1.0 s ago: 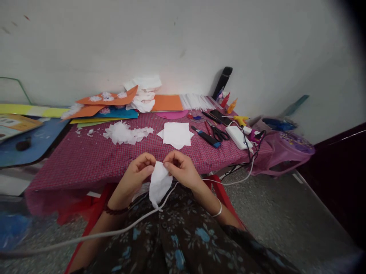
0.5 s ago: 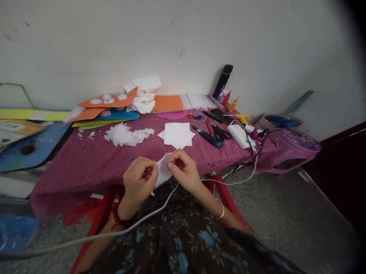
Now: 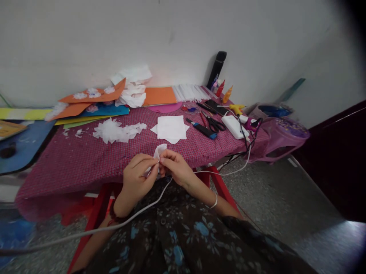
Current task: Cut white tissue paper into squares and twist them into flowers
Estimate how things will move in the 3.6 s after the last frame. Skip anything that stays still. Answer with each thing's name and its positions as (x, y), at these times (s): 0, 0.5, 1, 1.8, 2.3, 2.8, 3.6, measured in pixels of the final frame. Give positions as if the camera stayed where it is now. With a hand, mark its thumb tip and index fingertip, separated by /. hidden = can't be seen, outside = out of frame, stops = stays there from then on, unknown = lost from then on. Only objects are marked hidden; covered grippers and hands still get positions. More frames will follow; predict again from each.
white tissue paper sheet: (160, 157) (158, 171) (158, 171) (159, 173) (158, 173) (159, 173) (160, 175)
left hand: (155, 164)/(159, 165) (160, 166)/(158, 167) (159, 166)/(159, 168) (159, 167)/(159, 170) (159, 166)/(160, 170) (161, 166)/(160, 168) (161, 168)/(162, 170)
right hand: (158, 158)/(161, 163) (155, 163)/(161, 164) (157, 163)/(160, 164) (159, 166)/(161, 167) (159, 168)/(161, 166) (161, 163)/(163, 164) (161, 167)/(163, 166)

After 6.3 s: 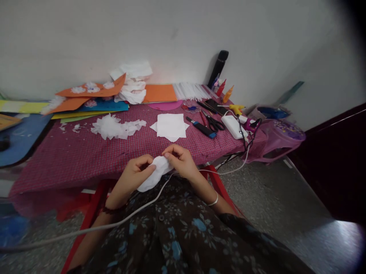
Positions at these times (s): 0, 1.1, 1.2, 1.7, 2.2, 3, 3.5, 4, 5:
white tissue paper sheet: (156, 172) (160, 159) (161, 161) (166, 168) (159, 157) (156, 154) (159, 158) (160, 171) (159, 171)
left hand: (158, 166)/(155, 171) (140, 155)/(138, 156) (141, 158)/(140, 157) (166, 165)/(165, 150) (155, 158)/(157, 152) (160, 163)/(165, 151) (154, 161)/(156, 162) (162, 159)/(160, 159) (164, 162)/(161, 162)
right hand: (163, 155)/(163, 156) (177, 144)/(178, 146) (178, 143)/(178, 146) (166, 155)/(166, 157) (171, 150)/(172, 155) (160, 157)/(164, 158) (163, 157)/(166, 159) (164, 158)/(163, 160) (164, 160)/(163, 161)

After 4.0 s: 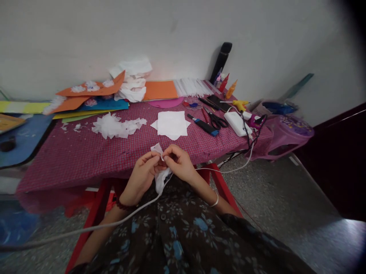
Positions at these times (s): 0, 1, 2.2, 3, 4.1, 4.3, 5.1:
left hand: (162, 158)/(160, 158) (165, 162)/(162, 161) (163, 161)/(162, 162) (163, 159)/(162, 160) (161, 162)/(162, 165) stops

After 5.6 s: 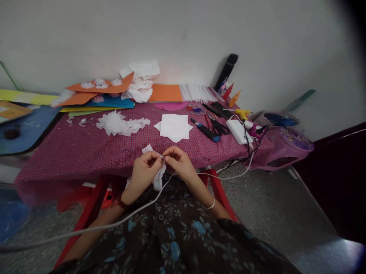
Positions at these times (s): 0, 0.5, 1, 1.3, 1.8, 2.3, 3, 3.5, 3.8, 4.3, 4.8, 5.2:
white tissue paper sheet: (158, 174) (160, 168) (159, 171) (171, 147) (167, 148) (166, 155) (171, 161) (170, 159) (166, 157) (169, 149) (158, 147) (156, 146)
left hand: (161, 160)/(162, 162) (161, 161)/(160, 165) (164, 157)/(160, 165) (171, 143)/(168, 153) (163, 143)/(161, 149) (165, 145)/(163, 154) (172, 151)/(169, 157) (169, 155)/(167, 159) (161, 151)/(160, 157) (166, 154)/(169, 142) (150, 148)/(154, 138) (163, 150)/(165, 153)
right hand: (164, 158)/(165, 157) (167, 154)/(168, 156) (163, 157)/(165, 159) (176, 141)/(177, 144) (179, 141)/(179, 144) (175, 148)/(176, 150) (174, 155)/(171, 152) (168, 155)/(172, 154) (170, 154)/(175, 157) (166, 155)/(169, 157) (164, 154)/(169, 156) (161, 156)/(163, 157)

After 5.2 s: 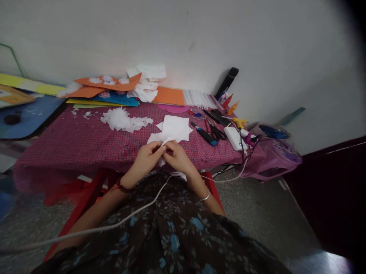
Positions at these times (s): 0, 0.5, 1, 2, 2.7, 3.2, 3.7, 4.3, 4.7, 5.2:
white tissue paper sheet: (159, 143) (163, 149) (167, 153) (167, 161) (168, 162) (168, 162) (168, 158) (169, 156) (164, 151) (162, 159)
left hand: (166, 148)/(167, 150) (156, 142)/(155, 146) (161, 147)/(160, 149) (169, 148)/(165, 148) (167, 155)/(168, 152) (169, 154)/(166, 156) (164, 150)/(162, 153) (161, 147)/(157, 150) (168, 153)/(163, 142) (160, 148)/(157, 152)
right hand: (163, 153)/(164, 154) (170, 150)/(173, 149) (172, 145)/(176, 149) (168, 151)/(171, 155) (170, 150)/(173, 152) (173, 151)/(175, 154) (176, 147)/(179, 150) (181, 145)/(183, 148) (174, 149)/(172, 149) (169, 147)/(170, 154)

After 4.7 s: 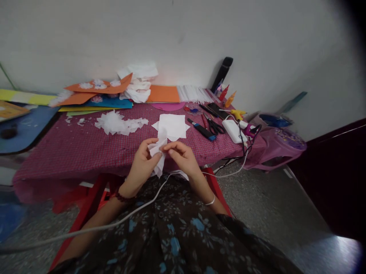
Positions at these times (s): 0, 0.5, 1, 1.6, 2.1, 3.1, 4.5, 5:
white tissue paper sheet: (159, 152) (157, 160) (157, 160) (160, 162) (162, 159) (166, 159) (154, 153) (156, 151)
left hand: (163, 153)/(158, 142) (154, 149)/(152, 154) (156, 141)/(153, 152) (159, 152)/(157, 147) (160, 147)/(153, 160) (163, 139)/(158, 154) (147, 149)/(143, 148) (151, 156)/(155, 158)
right hand: (168, 149)/(166, 149) (163, 148)/(166, 154) (165, 147)/(164, 153) (167, 143)/(169, 154) (169, 142)/(169, 154) (170, 138)/(171, 150) (167, 146)/(165, 149) (166, 145)/(163, 149)

